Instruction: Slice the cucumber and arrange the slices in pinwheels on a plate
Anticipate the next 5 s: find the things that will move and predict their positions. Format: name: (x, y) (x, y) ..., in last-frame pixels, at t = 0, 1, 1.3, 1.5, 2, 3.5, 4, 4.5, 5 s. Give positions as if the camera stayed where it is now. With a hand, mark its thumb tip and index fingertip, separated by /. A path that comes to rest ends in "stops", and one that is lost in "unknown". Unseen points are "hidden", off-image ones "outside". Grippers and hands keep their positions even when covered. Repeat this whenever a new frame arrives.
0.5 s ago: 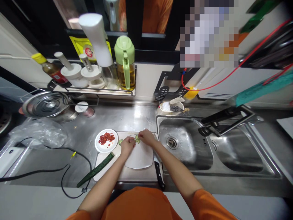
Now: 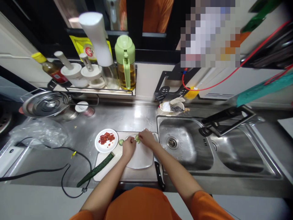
thin cucumber slice: hidden hidden hidden hidden (121, 143) (146, 151) (146, 150) (149, 148) (150, 149)
left hand: (134, 141)/(134, 139) (132, 140)/(134, 139) (119, 141)/(121, 139) (119, 142)/(121, 141) (121, 144)/(121, 144) (143, 151)/(143, 150) (145, 150)/(145, 150) stops
right hand: (140, 136)/(140, 138) (141, 137)/(141, 139) (144, 144)/(143, 146) (143, 149)/(143, 150) (142, 153)/(142, 155) (149, 150)/(148, 150) (150, 147)/(149, 148) (151, 147)/(151, 147) (151, 155)/(150, 147)

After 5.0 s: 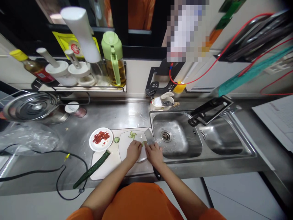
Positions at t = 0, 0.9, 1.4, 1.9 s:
thin cucumber slice: hidden (116, 139) (116, 140) (127, 146)
left hand: (141, 144)/(141, 145) (114, 141)/(115, 138) (115, 140)/(116, 138) (126, 146)/(124, 147)
right hand: (146, 148)/(145, 141) (140, 152)/(139, 149) (139, 153)/(138, 151) (134, 148)/(132, 146)

